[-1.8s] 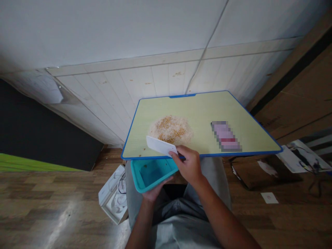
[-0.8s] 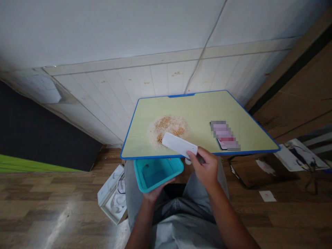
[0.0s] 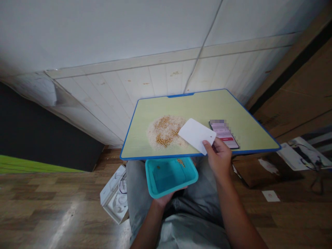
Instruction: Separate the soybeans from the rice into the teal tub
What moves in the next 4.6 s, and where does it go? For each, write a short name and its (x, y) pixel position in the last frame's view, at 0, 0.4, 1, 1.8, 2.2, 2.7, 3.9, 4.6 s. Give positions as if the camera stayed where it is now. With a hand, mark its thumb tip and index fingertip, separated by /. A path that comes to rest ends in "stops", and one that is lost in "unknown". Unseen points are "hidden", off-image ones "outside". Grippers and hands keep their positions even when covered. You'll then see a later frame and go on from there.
white plastic scraper card: (197, 136) (193, 135) (192, 139) (193, 139) (193, 139) (193, 139) (196, 144) (195, 146)
right hand: (203, 140)/(203, 137) (199, 138)/(199, 136) (198, 142)/(198, 139) (199, 143)/(200, 140) (199, 143)/(200, 140) (199, 143)/(199, 140) (203, 147)/(204, 145) (201, 150)/(202, 148)

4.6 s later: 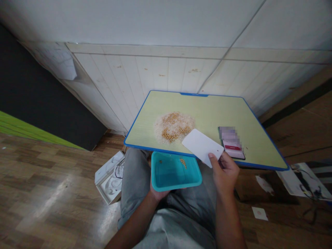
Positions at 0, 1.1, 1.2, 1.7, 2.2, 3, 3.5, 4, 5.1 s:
white plastic scraper card: (202, 147) (199, 148) (200, 148) (197, 149) (192, 151) (185, 150) (183, 149) (193, 145) (202, 143)
right hand: (209, 153)/(209, 150) (205, 154)/(206, 151) (206, 154)/(206, 151) (203, 154)/(202, 153) (199, 156)/(198, 158) (194, 155)/(191, 159) (189, 156)/(187, 157) (198, 153)/(197, 150) (205, 151)/(205, 148)

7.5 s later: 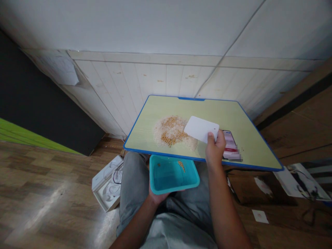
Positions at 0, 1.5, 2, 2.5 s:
white plastic scraper card: (201, 129) (192, 130) (193, 130) (189, 132)
right hand: (209, 132)/(209, 130) (199, 132)/(197, 133) (200, 132)/(199, 134) (198, 133)/(196, 134)

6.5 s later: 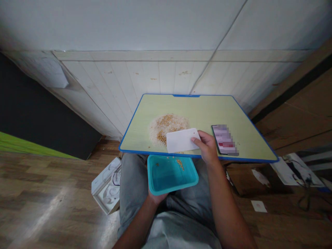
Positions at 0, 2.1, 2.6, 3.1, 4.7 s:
teal plastic tub: (172, 174) hidden hidden hidden (148, 165)
white plastic scraper card: (183, 140) (186, 136) (185, 140) (180, 136) (148, 136)
right hand: (190, 138)/(191, 141) (193, 135)/(193, 137) (192, 138)/(193, 140) (188, 137)/(188, 137) (155, 139)/(155, 144)

